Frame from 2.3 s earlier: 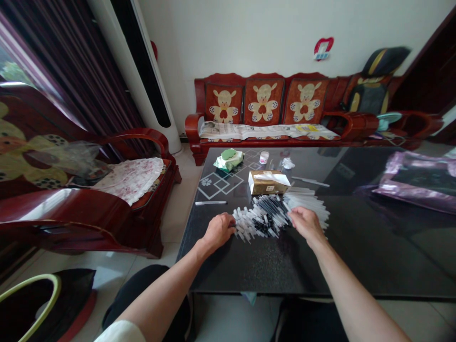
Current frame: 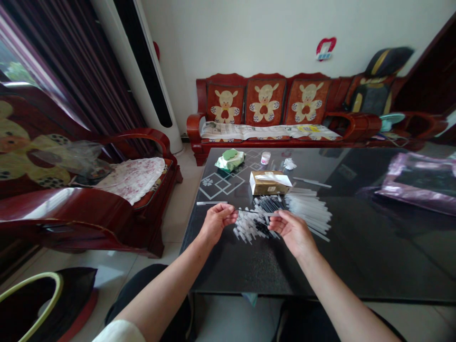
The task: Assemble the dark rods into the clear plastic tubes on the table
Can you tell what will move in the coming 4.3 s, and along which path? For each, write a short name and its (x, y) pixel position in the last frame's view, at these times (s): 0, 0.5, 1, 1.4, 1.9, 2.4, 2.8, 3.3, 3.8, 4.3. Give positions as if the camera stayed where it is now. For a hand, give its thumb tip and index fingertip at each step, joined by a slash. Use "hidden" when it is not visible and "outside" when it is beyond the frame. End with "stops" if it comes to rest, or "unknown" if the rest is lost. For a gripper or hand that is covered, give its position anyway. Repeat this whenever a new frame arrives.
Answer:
clear plastic pen tube: (269, 216) (262, 220) (262, 219) (266, 219) (262, 218) (265, 219) (264, 221) (261, 227) (263, 223) (249, 228)
dark ink refill rod: (249, 212) (253, 221) (255, 219) (253, 216) (256, 217) (263, 220) (263, 221) (260, 227) (261, 224) (249, 228)
left hand: (235, 208)/(233, 211) (250, 222)/(249, 222) (246, 216)/(245, 219) (235, 206)/(238, 207) (245, 214)/(246, 212) (244, 213)/(244, 217) (255, 226)/(252, 229) (255, 231)/(256, 222) (233, 200)/(255, 216) (228, 203)/(245, 209)
right hand: (279, 212)/(277, 214) (269, 218)/(266, 218) (271, 218)/(268, 216) (272, 217)/(269, 216) (270, 217)/(267, 215) (275, 214)/(272, 216) (275, 214)/(272, 217) (265, 219)/(266, 222) (268, 218)/(268, 221) (253, 226)/(251, 228)

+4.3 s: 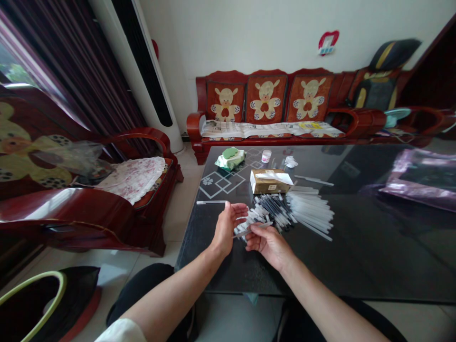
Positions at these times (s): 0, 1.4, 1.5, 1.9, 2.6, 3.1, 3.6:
clear plastic pen tube: (249, 228) (266, 215) (268, 215) (268, 215) (264, 220) (258, 221) (271, 207)
dark ink refill rod: (249, 228) (266, 215) (268, 215) (268, 215) (264, 220) (258, 221) (271, 207)
left hand: (228, 202)/(245, 208) (244, 216)/(244, 211) (244, 221)/(246, 216) (248, 229)/(250, 224) (257, 224)/(258, 221) (254, 220)/(254, 219) (262, 232)/(269, 227)
right hand: (253, 226)/(251, 228) (272, 221)/(271, 224) (275, 219)/(274, 222) (274, 220)/(274, 223) (273, 220)/(270, 225) (266, 222)/(263, 228) (278, 212)/(275, 216)

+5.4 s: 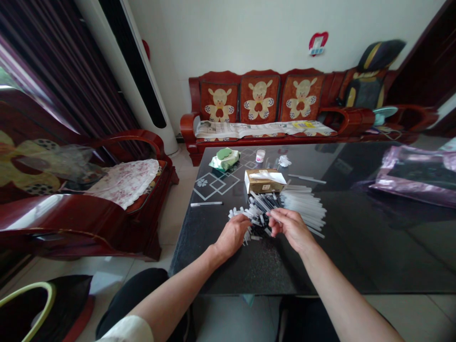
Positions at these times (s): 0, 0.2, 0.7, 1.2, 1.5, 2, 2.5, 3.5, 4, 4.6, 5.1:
clear plastic pen tube: (264, 206) (265, 206) (264, 208) (258, 221) stops
dark ink refill rod: (264, 206) (265, 206) (264, 208) (258, 221) stops
left hand: (247, 226)/(254, 227) (245, 224)/(251, 225) (246, 227)/(247, 227) (232, 209)/(233, 207) (230, 208)/(231, 206) (233, 209)/(234, 208) (233, 210)/(234, 210) (233, 207)/(231, 219) (232, 207)/(233, 213) stops
right hand: (271, 212)/(268, 215) (271, 211)/(268, 215) (271, 211)/(268, 216) (264, 220)/(263, 225) (263, 221)/(263, 226) stops

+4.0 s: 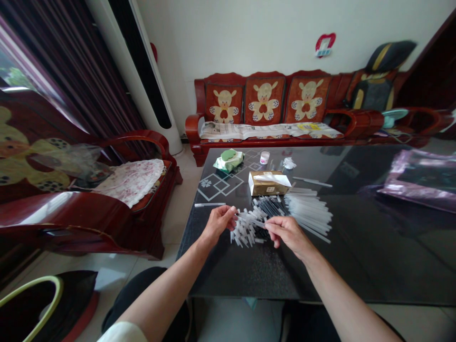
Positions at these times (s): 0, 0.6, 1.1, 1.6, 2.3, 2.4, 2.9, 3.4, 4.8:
clear plastic pen tube: (262, 225) (262, 225) (262, 225) (262, 225) (262, 225) (262, 225) (263, 226) (263, 225) (263, 215)
dark ink refill rod: (262, 225) (262, 225) (262, 225) (262, 225) (262, 225) (262, 225) (263, 226) (263, 225) (263, 215)
left hand: (237, 208)/(237, 215) (235, 207)/(236, 217) (237, 209)/(238, 215) (238, 209)/(238, 216) (240, 211)/(236, 220) (239, 211)/(237, 220) (239, 212)/(236, 219) (239, 212)/(235, 220) (231, 227)/(234, 227)

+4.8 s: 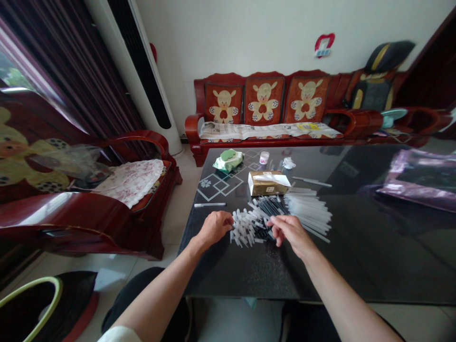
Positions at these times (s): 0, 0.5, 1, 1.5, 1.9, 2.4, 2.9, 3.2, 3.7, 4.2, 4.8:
clear plastic pen tube: (263, 215) (263, 214) (262, 215) (263, 215) (262, 215) (260, 219) (260, 222) (259, 224) (258, 224) (264, 225) (269, 213)
dark ink refill rod: (263, 215) (263, 214) (262, 215) (263, 215) (262, 215) (260, 219) (260, 222) (259, 224) (258, 224) (264, 225) (269, 213)
small translucent pen cap: hidden hidden hidden hidden hidden (232, 210) (233, 209) (233, 210) (229, 209) (225, 206) (243, 222)
left hand: (231, 227)/(234, 227) (233, 233)/(237, 230) (236, 234)/(238, 234) (238, 237)/(241, 238) (241, 239)/(241, 241) (234, 210)/(234, 212) (233, 210)/(236, 210) (233, 209)/(234, 210) (232, 209)/(232, 210) (228, 206)/(225, 207) (247, 221)/(246, 220)
right hand: (270, 217)/(268, 226) (270, 217)/(267, 226) (269, 218)/(265, 226) (270, 218)/(266, 227) (269, 218)/(266, 228) (268, 221)/(266, 229) (266, 223)/(265, 232) (265, 224)/(266, 233) (263, 226)/(263, 231) (263, 226)/(261, 230) (265, 219)/(263, 220)

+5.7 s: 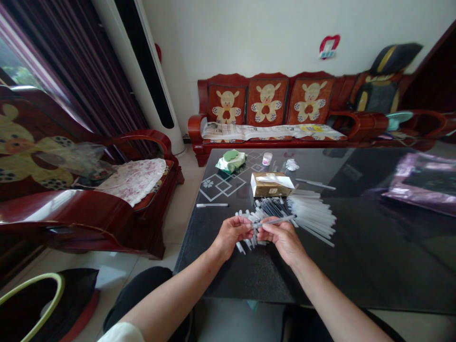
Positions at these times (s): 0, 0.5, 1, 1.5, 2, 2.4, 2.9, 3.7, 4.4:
clear plastic pen tube: (275, 220) (273, 223) (263, 222) (260, 224) (248, 228) (248, 228) (250, 228) (216, 209) (220, 209)
dark ink refill rod: (275, 220) (273, 223) (263, 222) (260, 224) (248, 228) (248, 228) (250, 228) (216, 209) (220, 209)
small translucent pen cap: (253, 225) (253, 226) (246, 222) (245, 218) (240, 219) (240, 219) (241, 219) (204, 207) hidden
left hand: (253, 225)/(250, 225) (254, 226)/(252, 225) (249, 221)/(247, 221) (244, 215)/(243, 217) (240, 213)/(244, 214) (241, 215)/(245, 217) (245, 217)/(245, 214) (205, 205)/(203, 204) (220, 210)/(221, 206)
right hand: (264, 224)/(263, 223) (266, 221)/(264, 223) (276, 214)/(263, 220) (266, 224)/(264, 224) (253, 235)/(248, 238) (251, 237)/(252, 250) (253, 231)/(252, 243) (269, 224)/(264, 229) (321, 220)/(319, 221)

